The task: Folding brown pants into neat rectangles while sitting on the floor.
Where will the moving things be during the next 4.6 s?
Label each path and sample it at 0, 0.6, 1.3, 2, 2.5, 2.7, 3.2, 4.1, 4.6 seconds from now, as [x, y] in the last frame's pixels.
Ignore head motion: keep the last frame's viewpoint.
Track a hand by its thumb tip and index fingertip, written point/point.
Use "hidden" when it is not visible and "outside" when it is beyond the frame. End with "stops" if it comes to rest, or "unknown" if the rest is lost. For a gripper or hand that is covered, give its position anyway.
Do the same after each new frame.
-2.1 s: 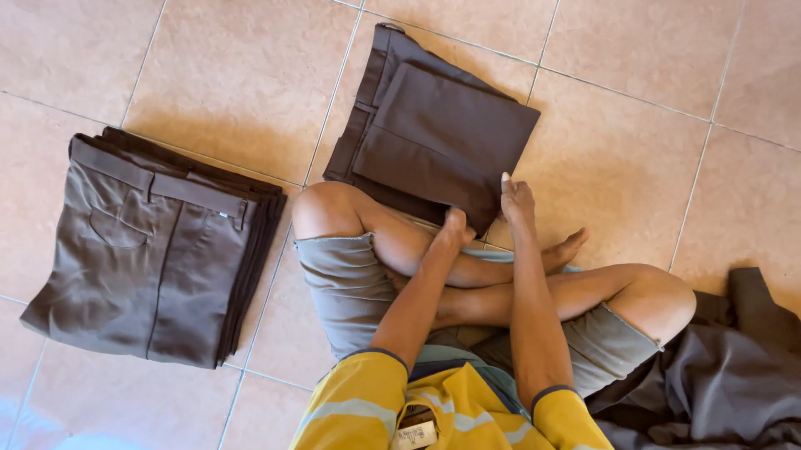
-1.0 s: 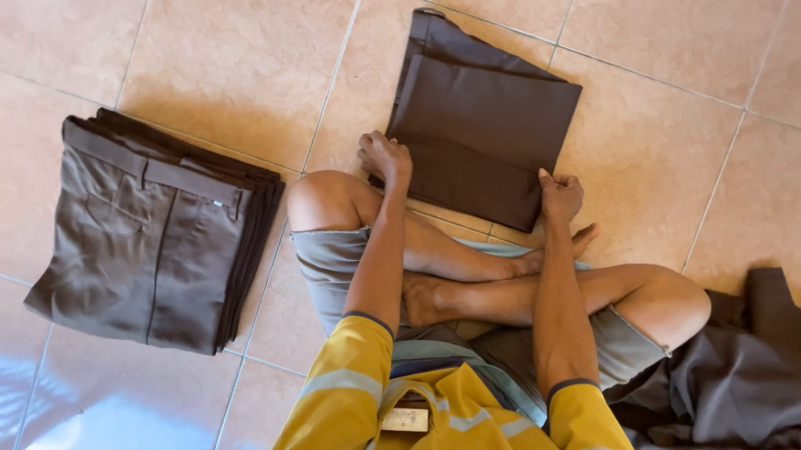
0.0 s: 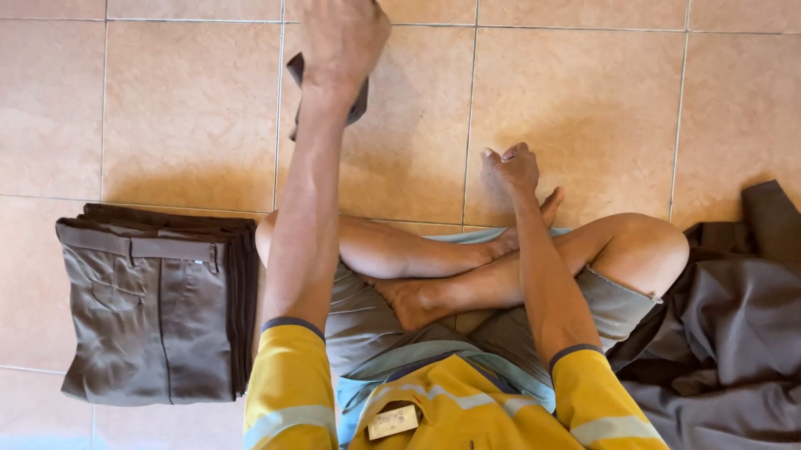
brown pants: [418, 119] [419, 109] [437, 94] [454, 104] [449, 117] [444, 120] [436, 114] [440, 106] [426, 112]
right hand: [490, 153]/[506, 162] [500, 156]/[505, 160] [491, 164]/[502, 170] [517, 154]/[540, 139] [433, 194]/[443, 170] [417, 213]/[409, 191] [424, 217]/[406, 199] [405, 219]/[391, 194] [404, 221]/[392, 197]

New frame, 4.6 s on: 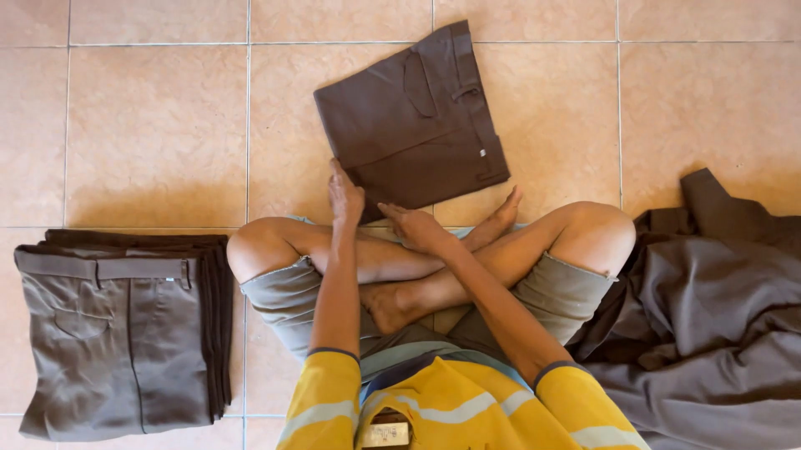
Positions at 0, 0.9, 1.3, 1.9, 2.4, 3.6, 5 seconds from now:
brown pants: [413, 122] [399, 129] [408, 130] [416, 126] [419, 125] [424, 128] outside
left hand: [356, 189]/[329, 160] [388, 162]/[355, 140] [389, 156]/[355, 136] [358, 161]/[333, 151] [404, 163]/[374, 132] [366, 149]/[337, 147] outside
right hand: [397, 225]/[385, 203] [407, 165]/[430, 132] [466, 154]/[482, 150] [474, 140]/[495, 125] [448, 144]/[469, 121] [470, 140]/[493, 141] outside

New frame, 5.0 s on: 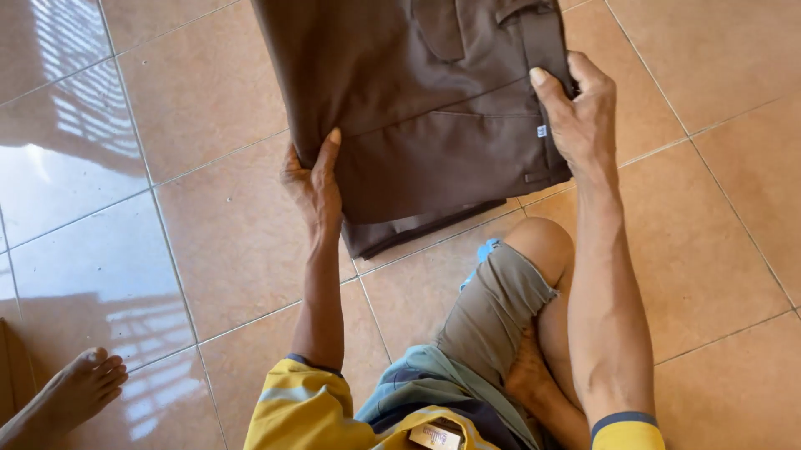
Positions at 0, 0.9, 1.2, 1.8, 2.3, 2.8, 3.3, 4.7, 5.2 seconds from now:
brown pants: [419, 87] [398, 115] [386, 140] stops
brown pants: hidden hidden hidden hidden outside outside outside outside [682, 393]
left hand: [337, 136]/[325, 122] [361, 173]/[322, 168] [460, 158]/[416, 128] outside outside outside outside outside [620, 281]/[609, 253]
right hand: [536, 79]/[543, 78] [477, 139]/[496, 120] [564, 151]/[605, 132] outside outside outside outside outside [664, 401]/[738, 399]

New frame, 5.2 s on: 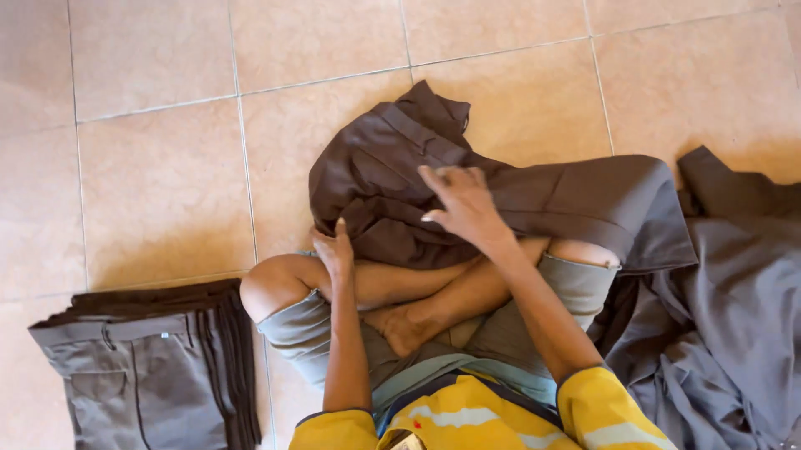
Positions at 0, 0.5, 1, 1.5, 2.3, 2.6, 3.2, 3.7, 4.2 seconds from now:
brown pants: [438, 194] [435, 163] [350, 161] [382, 179] [386, 173] [380, 165] [380, 165] [366, 191] [377, 191]
left hand: [339, 218]/[317, 218] [364, 208]/[346, 176] [284, 187]/[239, 169] [381, 229]/[376, 199] [264, 211]/[260, 181] [357, 207]/[348, 180] [400, 184]/[381, 150] [399, 227]/[368, 207] [430, 188]/[427, 156]
right hand: [432, 217]/[429, 170] [509, 175]/[510, 156] [375, 255]/[362, 213] [415, 219]/[425, 221] [531, 95]/[521, 100] [440, 189]/[455, 166] [447, 179]/[476, 170] [438, 179]/[439, 165] [437, 184]/[431, 174]

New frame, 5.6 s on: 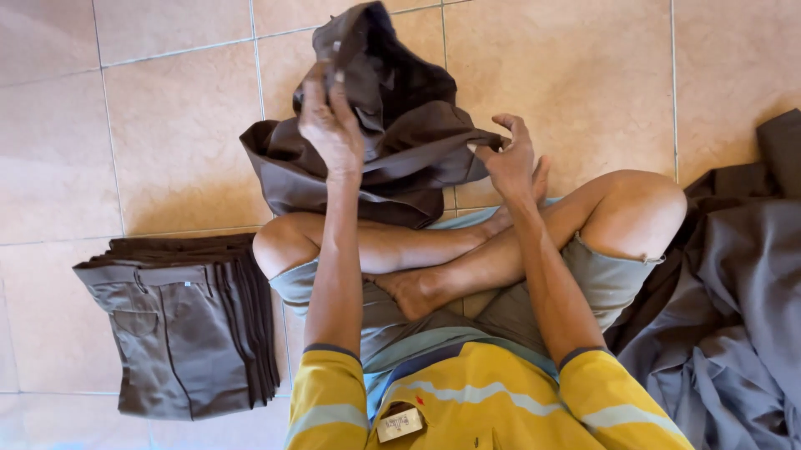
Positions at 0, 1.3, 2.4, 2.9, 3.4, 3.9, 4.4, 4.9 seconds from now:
brown pants: [369, 131] [399, 122] [364, 150] [452, 120] [446, 85] [440, 88] [444, 70] [447, 61]
left hand: [339, 86]/[334, 68] [453, 112]/[462, 112] [452, 83]/[436, 82] [288, 134]/[295, 147] [274, 160]/[279, 172] [260, 163]/[271, 171] [266, 164]/[267, 169] [257, 171]/[265, 172]
right hand: [474, 148]/[495, 123] [470, 136]/[468, 119] [406, 192]/[409, 187] [404, 213]/[398, 178] [557, 130]/[564, 124] [516, 143]/[513, 133] [524, 104]/[530, 72] [510, 101]/[500, 72]

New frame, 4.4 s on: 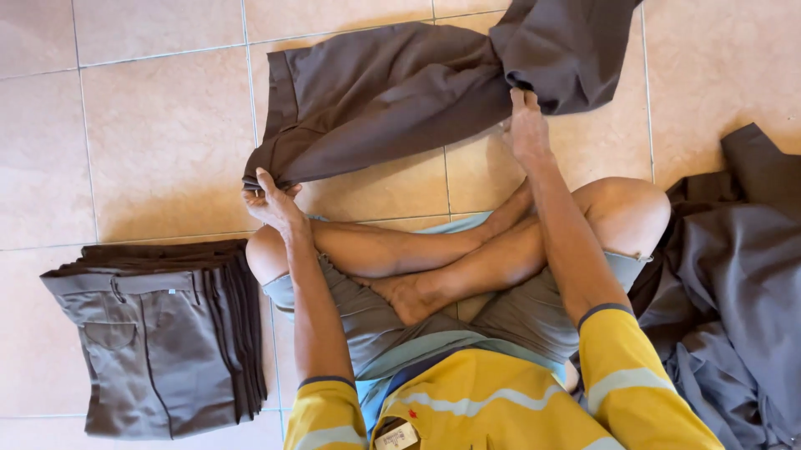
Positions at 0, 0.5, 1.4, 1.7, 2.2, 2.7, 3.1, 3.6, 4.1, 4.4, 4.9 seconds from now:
brown pants: [451, 87] [452, 81] [452, 88] [458, 82] [465, 80] [453, 108] [449, 118] stops
right hand: [510, 123]/[516, 95] [495, 121]/[487, 93] [498, 122]/[498, 123] [495, 126]/[499, 126] [493, 117]/[500, 116] [612, 132]/[598, 129] [542, 137]/[546, 122] [553, 117]/[549, 113] [529, 162]/[519, 151] [544, 169]/[540, 168] [533, 160]/[530, 155]

